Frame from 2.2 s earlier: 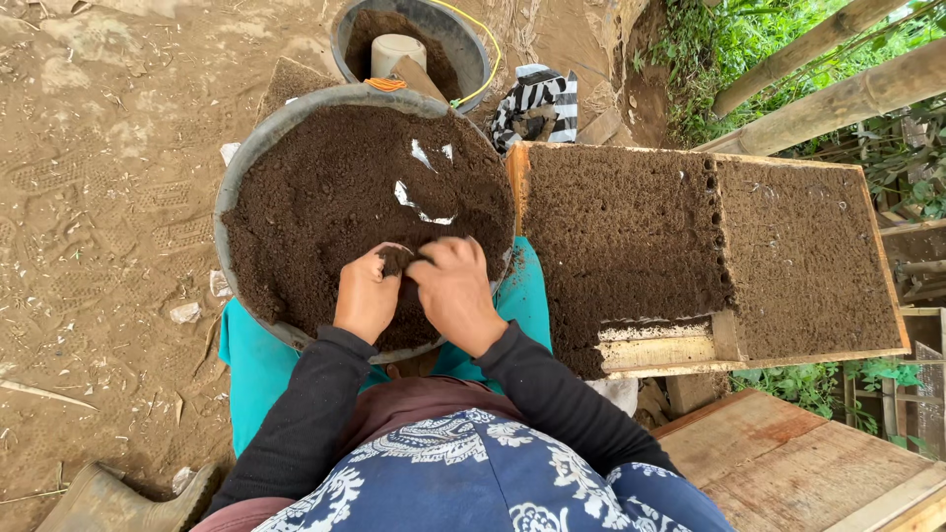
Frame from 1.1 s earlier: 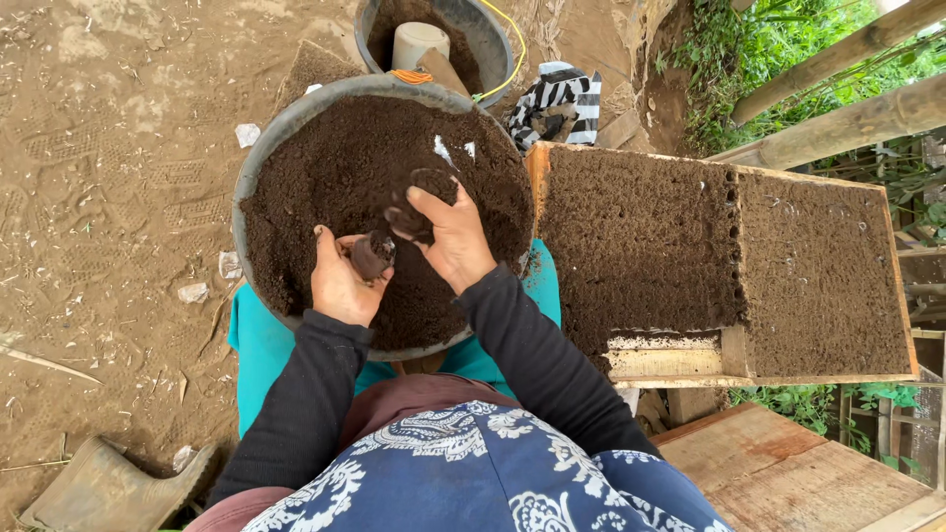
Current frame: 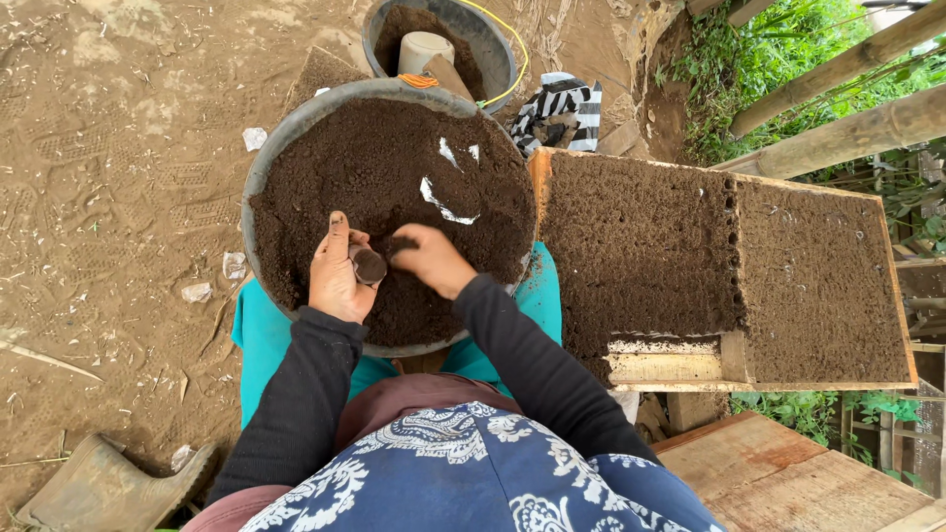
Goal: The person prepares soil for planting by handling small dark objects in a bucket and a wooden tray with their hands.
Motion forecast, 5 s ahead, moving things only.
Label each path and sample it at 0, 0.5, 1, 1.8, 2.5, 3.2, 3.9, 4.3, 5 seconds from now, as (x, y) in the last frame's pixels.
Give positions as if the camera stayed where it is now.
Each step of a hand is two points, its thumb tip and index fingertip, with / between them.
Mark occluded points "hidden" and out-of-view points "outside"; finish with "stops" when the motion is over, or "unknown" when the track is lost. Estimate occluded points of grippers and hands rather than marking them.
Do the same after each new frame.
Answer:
small plastic seedling bag: (368, 266) (380, 253) (610, 254) (611, 341) hidden hidden hidden hidden hidden
bunch of crumpled plastic bags: (455, 152) (455, 152) (455, 152) (455, 152) (450, 145) (309, 146) (376, 216) (440, 131) (433, 148)
left hand: (338, 217)/(358, 239) (330, 211)/(360, 214) (357, 236)/(380, 234) (366, 232)/(373, 238) (305, 242)/(306, 252) (282, 237)/(238, 221) stops
right hand: (391, 254)/(388, 240) (387, 226)/(398, 207) (596, 253)/(610, 249) (608, 331)/(611, 336) (440, 210)/(432, 136) (332, 140)/(315, 121) (394, 222)/(384, 209) (452, 144)/(459, 121) (442, 162)/(458, 115)

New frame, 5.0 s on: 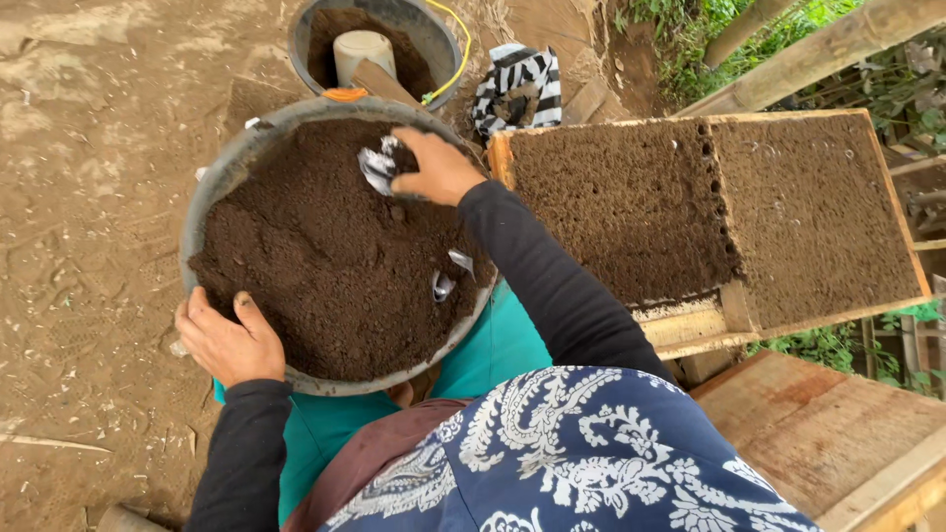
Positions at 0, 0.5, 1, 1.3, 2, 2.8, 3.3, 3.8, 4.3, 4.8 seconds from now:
small plastic seedling bag: hidden hidden (388, 223) (375, 240) (407, 280) (402, 323) (419, 337) (397, 353) (360, 351) (379, 310)
small plastic seedling bag: hidden hidden hidden hidden hidden (408, 264) (480, 285) stops
bunch of crumpled plastic bags: (381, 166) (400, 152) stops
left hand: (235, 295)/(194, 287) (234, 297)/(197, 291) (231, 296)/(195, 292) (229, 293)/(192, 290) (330, 294)/(316, 283) (400, 323)/(404, 344) (406, 324)/(427, 346) (377, 343)/(385, 327) (323, 343)/(344, 325) (378, 307)/(376, 290)
right hand: (388, 183)/(395, 129) (405, 294)/(405, 243) (378, 208)/(388, 179) (434, 189)/(435, 195) (422, 276)/(417, 278) (424, 259)/(432, 264) (438, 337)/(433, 323) (404, 351)/(405, 354) (395, 313)/(387, 306) (401, 244)/(406, 220)

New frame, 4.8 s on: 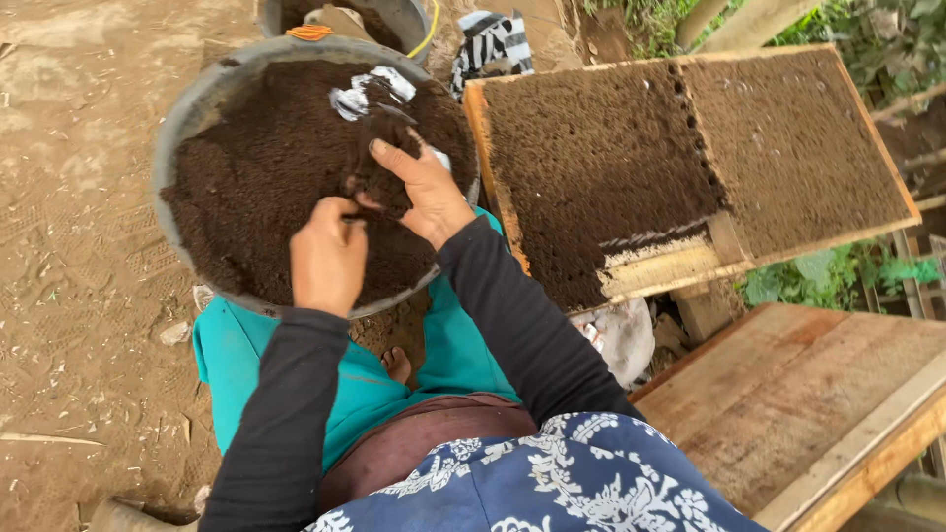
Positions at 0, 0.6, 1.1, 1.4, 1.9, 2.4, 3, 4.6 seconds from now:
small plastic seedling bag: (355, 225) (362, 231) (361, 225) (312, 226) (343, 228) (338, 220) (315, 230) (636, 252)
left hand: (354, 224)/(351, 209) (359, 233)/(360, 216) (315, 203)/(327, 197) (275, 186)/(301, 209) (269, 202)/(311, 213) (287, 202)/(320, 201) (277, 188)/(315, 213) (291, 227)/(303, 223)
right hand: (369, 145)/(374, 128) (369, 187)/(374, 149) (375, 240)/(362, 233) (356, 178)/(365, 146) (350, 141)/(364, 123) (329, 222)/(350, 202) (335, 217)/(323, 177) (632, 258)/(637, 256)

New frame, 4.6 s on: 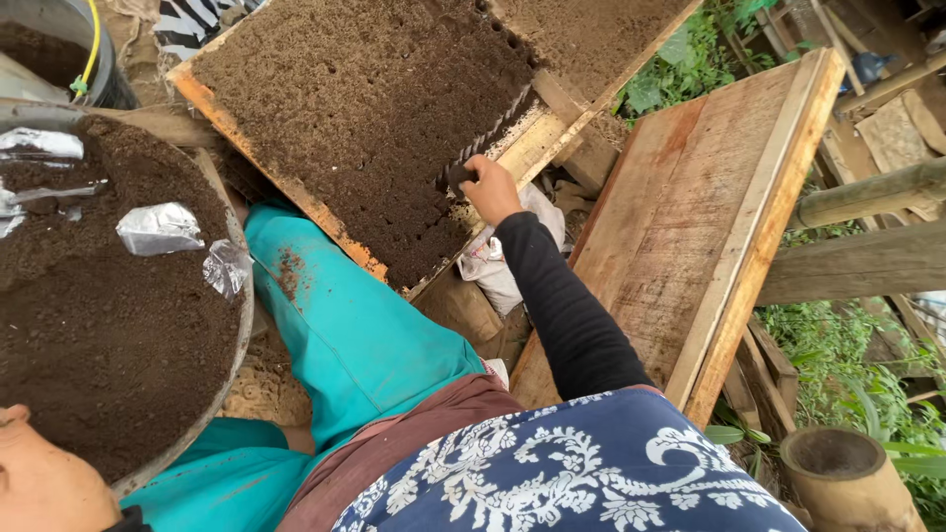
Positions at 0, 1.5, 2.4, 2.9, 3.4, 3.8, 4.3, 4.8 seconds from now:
small plastic seedling bag: (226, 267) (60, 337) outside (23, 424) (128, 339) (95, 349) (22, 411) (75, 388)
left hand: (7, 430)/(28, 409) (72, 372)/(75, 369) outside outside (119, 367)/(99, 350) (56, 367)/(76, 344) outside outside/(8, 423)
right hand: (465, 183)/(467, 179) (47, 335)/(52, 332) (129, 435)/(79, 444) (18, 337)/(56, 269) (45, 322)/(11, 295) (131, 368)/(110, 374) (21, 323)/outside outside

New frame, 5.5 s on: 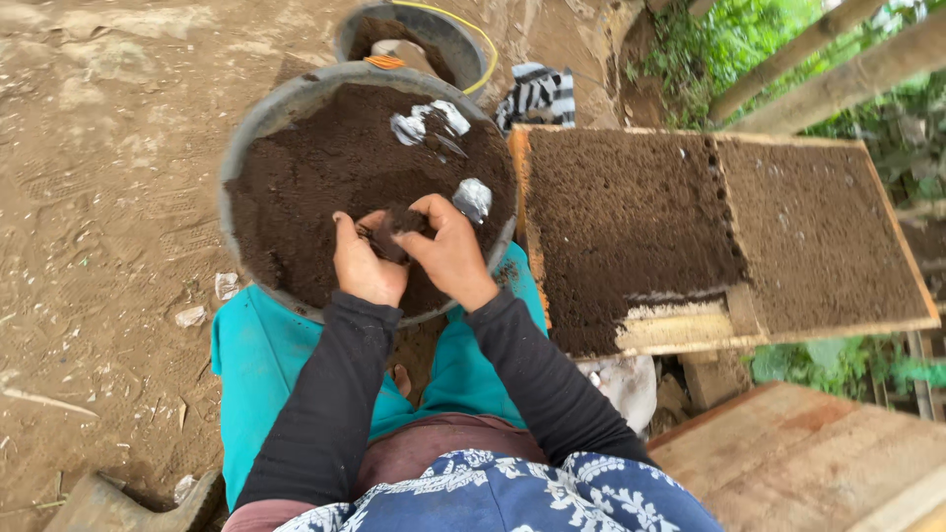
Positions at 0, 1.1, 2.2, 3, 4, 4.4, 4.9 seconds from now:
small plastic seedling bag: (396, 233) (641, 296) hidden hidden hidden hidden hidden
small plastic seedling bag: (471, 199) (471, 199) (459, 219) (414, 249) (353, 235) (383, 247) (380, 236)
left hand: (339, 212)/(382, 219) (359, 217)/(366, 226) (436, 233)/(440, 234) (400, 235)/(420, 255) (322, 220)/(336, 208) (369, 233)/(374, 231) (381, 244)/(372, 232)
right hand: (401, 240)/(405, 217) (637, 296)/(640, 287) (469, 217)/(462, 217) (426, 249)/(423, 253) (368, 243)/(374, 215) (405, 156)/(408, 139) (406, 190)/(400, 165)

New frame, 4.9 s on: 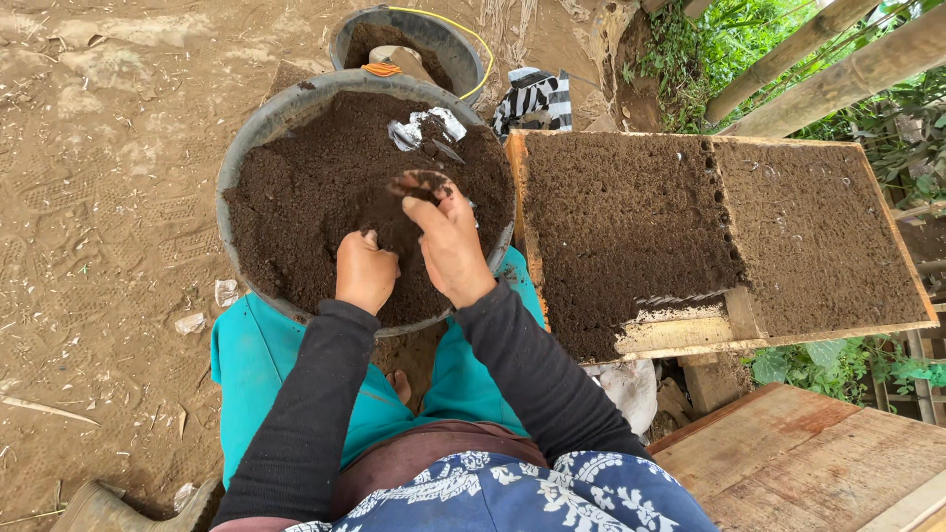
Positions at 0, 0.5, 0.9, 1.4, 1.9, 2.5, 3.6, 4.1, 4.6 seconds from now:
small plastic seedling bag: (380, 244) (405, 245) (366, 248) (385, 249) (394, 239) (671, 308) hidden hidden hidden
small plastic seedling bag: (462, 211) (462, 211) (462, 211) (462, 211) (462, 211) (462, 211) hidden (415, 214) (414, 220)
left hand: (381, 252)/(372, 240) (369, 210)/(365, 203) (340, 202)/(370, 220) (338, 236)/(369, 235) (333, 225)/(383, 223) (349, 239)/(359, 257) (339, 259)/(343, 263) (394, 377)/(490, 357) (410, 517)/outside
right hand: (406, 200)/(400, 175) (416, 258)/(409, 243) (395, 276)/(404, 228) (404, 176)/(421, 153) (388, 250)/(399, 228) (674, 304)/(683, 309) (410, 235)/(413, 217) (426, 212)/(436, 219) (426, 220)/(431, 224)

